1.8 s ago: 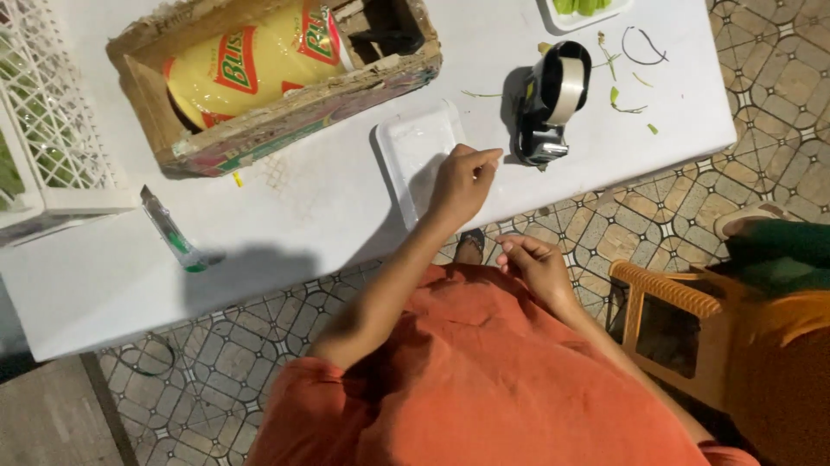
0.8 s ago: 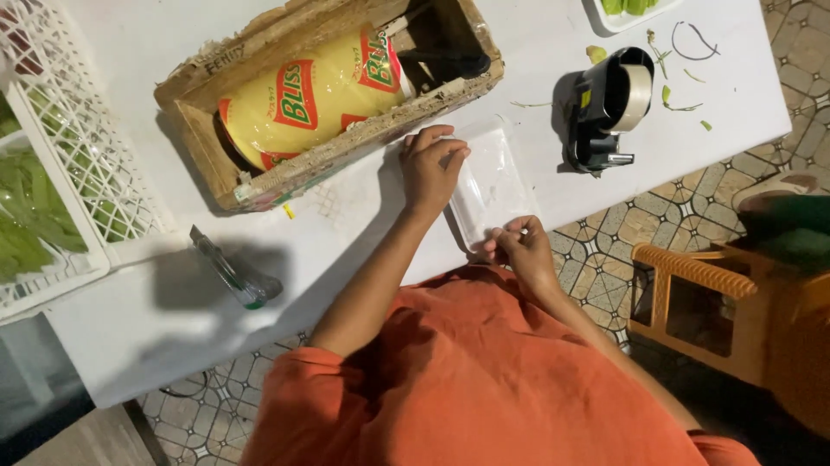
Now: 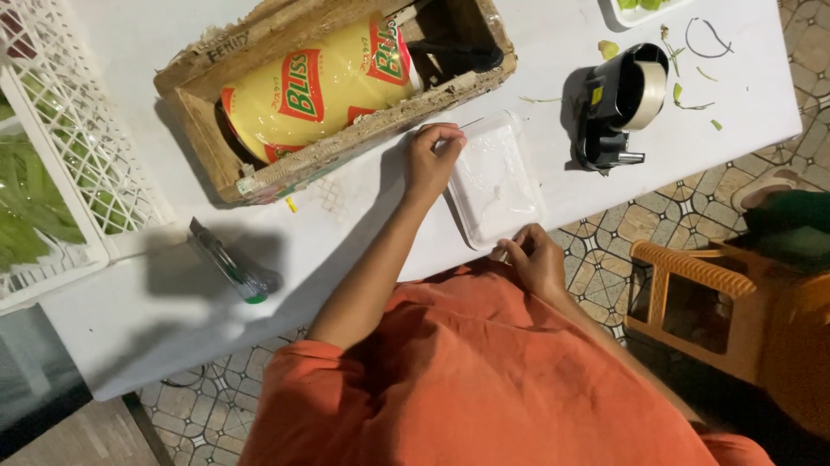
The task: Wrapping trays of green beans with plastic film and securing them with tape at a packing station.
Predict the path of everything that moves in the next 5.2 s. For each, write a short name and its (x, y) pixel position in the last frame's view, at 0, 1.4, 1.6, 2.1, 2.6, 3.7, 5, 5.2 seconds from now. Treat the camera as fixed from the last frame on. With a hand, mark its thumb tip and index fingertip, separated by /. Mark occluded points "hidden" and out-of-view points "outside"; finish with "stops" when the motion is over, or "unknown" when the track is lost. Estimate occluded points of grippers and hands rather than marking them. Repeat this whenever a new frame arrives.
white foam tray of green beans: (493, 180) (503, 183) (504, 185) (505, 189) (537, 212) (533, 237) (533, 237) (494, 226)
strip of clear tape: hidden hidden hidden hidden hidden hidden (563, 179) (533, 189)
left hand: (465, 140)/(462, 135) (469, 133)/(459, 123) (469, 132)/(460, 122) (446, 133)/(446, 125) (457, 125)/(450, 141) (594, 177)/(593, 145) (498, 160)/(501, 133) (425, 200)/(404, 191)
right hand: (492, 242)/(508, 248) (496, 257)/(489, 227) (496, 261)/(487, 236) (534, 204)/(539, 183) (537, 244)/(526, 229) (618, 133)/(612, 139) (578, 177)/(573, 185) (544, 186)/(539, 191)

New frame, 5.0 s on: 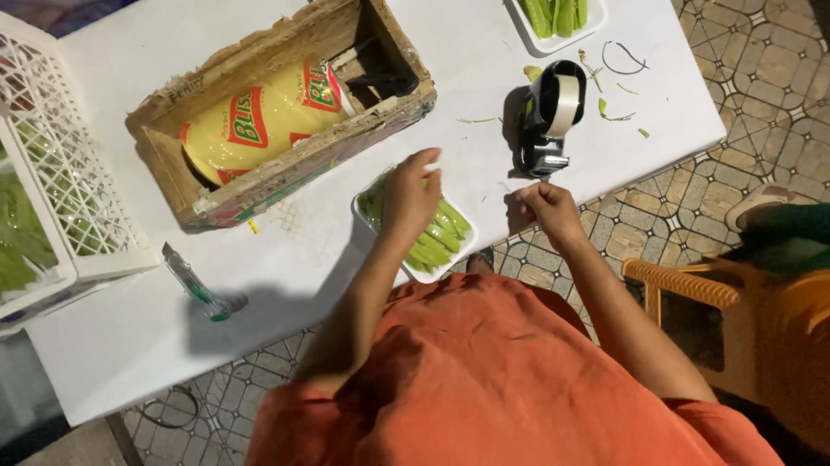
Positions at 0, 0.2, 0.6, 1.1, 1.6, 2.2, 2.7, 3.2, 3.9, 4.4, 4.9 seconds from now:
white foam tray of green beans: (425, 227) (405, 222) (394, 231) (362, 271) (368, 276) (319, 271) (360, 258) (359, 267) (355, 283) (358, 270) (357, 264)
strip of clear tape: (510, 192) (479, 202) (454, 198) (485, 215) (462, 221) (471, 208) (470, 217) (462, 219) hidden hidden hidden
left hand: (438, 175)/(439, 151) (378, 216)/(362, 210) (387, 215)/(378, 225) (403, 188)/(438, 214) (419, 182)/(464, 198) (399, 188)/(458, 194) (418, 170)/(438, 178) (415, 172)/(441, 183) (406, 187)/(447, 191) (409, 182)/(431, 193) (418, 182)/(442, 200)
right hand: (524, 189)/(520, 197) (489, 198)/(485, 203) (467, 187)/(464, 189) (502, 192)/(497, 213) (468, 216)/(501, 248) (483, 200)/(518, 233) (480, 216)/(510, 246) (473, 218)/(503, 246) (482, 245)/(485, 260) (472, 233)/(476, 249) (478, 240)/(479, 247)

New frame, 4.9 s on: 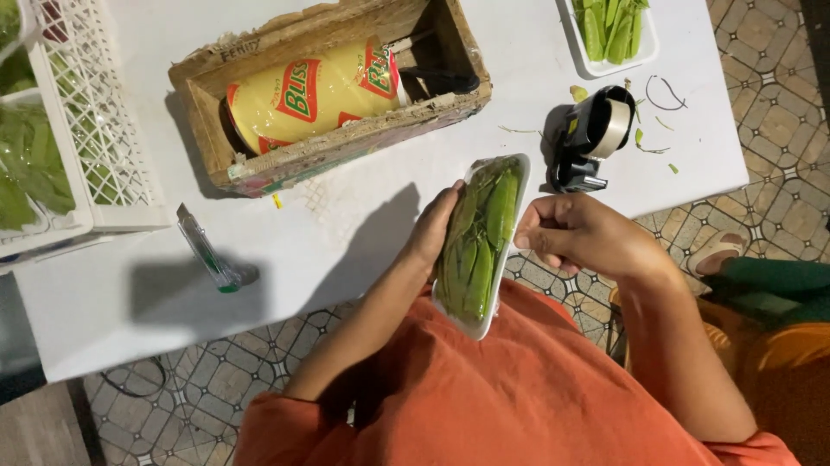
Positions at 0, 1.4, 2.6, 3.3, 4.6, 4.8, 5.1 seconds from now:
white foam tray of green beans: (480, 243) (496, 243) (500, 222) (517, 231) outside outside outside
left hand: (474, 177)/(490, 199) (484, 177)/(504, 197) (473, 197)/(451, 193) (512, 213)/(450, 206) outside outside outside
right hand: (524, 243)/(524, 250) (519, 208)/(522, 222) (568, 201)/(546, 213) (529, 244)/(547, 199) (97, 266)/(36, 170) (142, 224)/(125, 158) (240, 198)/(232, 154)

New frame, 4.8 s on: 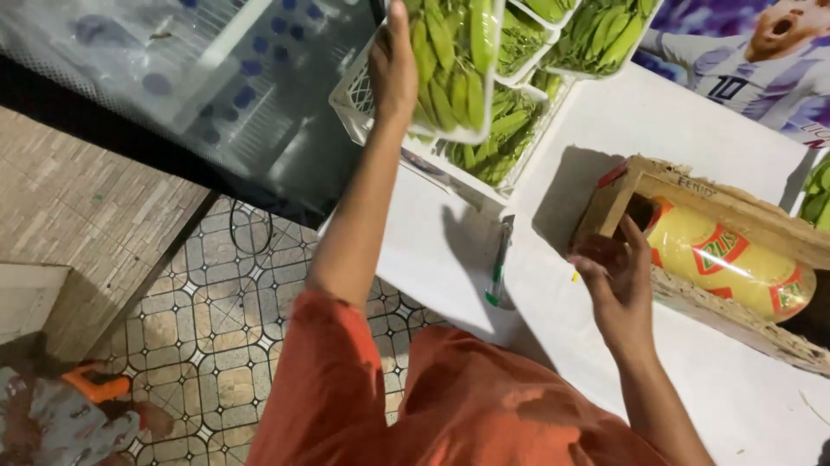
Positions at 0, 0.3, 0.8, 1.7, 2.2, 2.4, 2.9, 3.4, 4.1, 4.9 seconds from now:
white foam tray of green beans: (450, 62) (433, 62) (428, 74) stops
white foam tray of green beans: (818, 194) (818, 194) (818, 194) (818, 194) (818, 194) (818, 194) (803, 201) outside (778, 394) (628, 345)
left hand: (393, 22)/(413, 44) (400, 22)/(400, 51) (399, 29)/(398, 63) (558, 79)/(551, 72) (795, 185)/(792, 186) (738, 200)/(719, 196) (747, 195)/(740, 193) outside/(829, 154) (685, 367)/(682, 343) (577, 330)/(577, 321)
right hand: (583, 260)/(623, 217) (622, 287)/(643, 255) (620, 287)/(628, 262) outside outside outside outside outside outside/(824, 413) (668, 373)/(663, 363)

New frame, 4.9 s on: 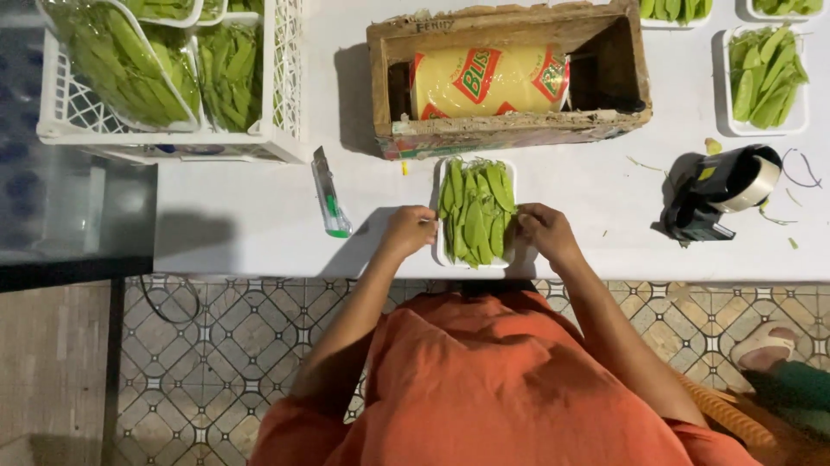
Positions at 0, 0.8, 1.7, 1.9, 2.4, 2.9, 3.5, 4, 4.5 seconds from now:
yellow Bliss plastic film roll: (490, 82) (483, 84) (469, 88) (469, 87) (474, 85) (468, 88) (483, 86) (490, 89) (490, 76)
left hand: (435, 225)/(435, 217) (415, 70)/(409, 67) (544, 67)/(542, 67) (542, 53)/(541, 56) (549, 68)/(539, 65) (542, 76)/(532, 80) (555, 33)/(549, 48) (443, 110)/(444, 77) (437, 42)/(439, 41)
right hand: (521, 216)/(518, 209) (555, 78)/(554, 55) (552, 56)/(552, 51) (552, 60)/(552, 55) (549, 61)/(549, 57) (552, 59)/(552, 53) (541, 43)/(540, 60) (556, 19)/(539, 26) (566, 12)/(551, 21)

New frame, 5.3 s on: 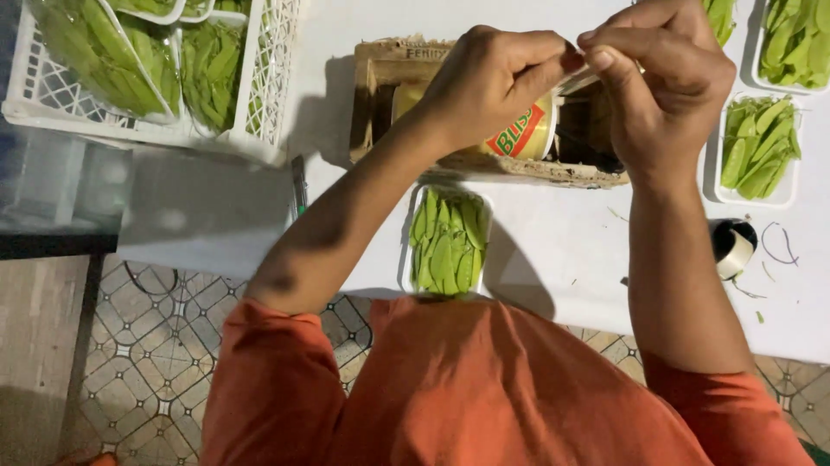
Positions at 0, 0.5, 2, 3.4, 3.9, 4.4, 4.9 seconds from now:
white foam tray of green beans: (449, 241) (449, 241) (450, 237) (477, 197) stops
yellow Bliss plastic film roll: (486, 129) (487, 135) (470, 138) hidden (531, 143) (528, 153) hidden
left hand: (572, 61)/(528, 86) (573, 48)/(518, 78) (563, 68)/(506, 94) (676, 76)/(587, 124) (684, 40)/(609, 86) (680, 65)/(613, 112) (682, 100)/(689, 107)
right hand: (591, 41)/(588, 46) (503, 261)/(500, 270) (485, 264)/(477, 253) (521, 215)/(510, 188) (518, 219)/(506, 194) (521, 211)/(508, 186) (524, 208)/(509, 185)

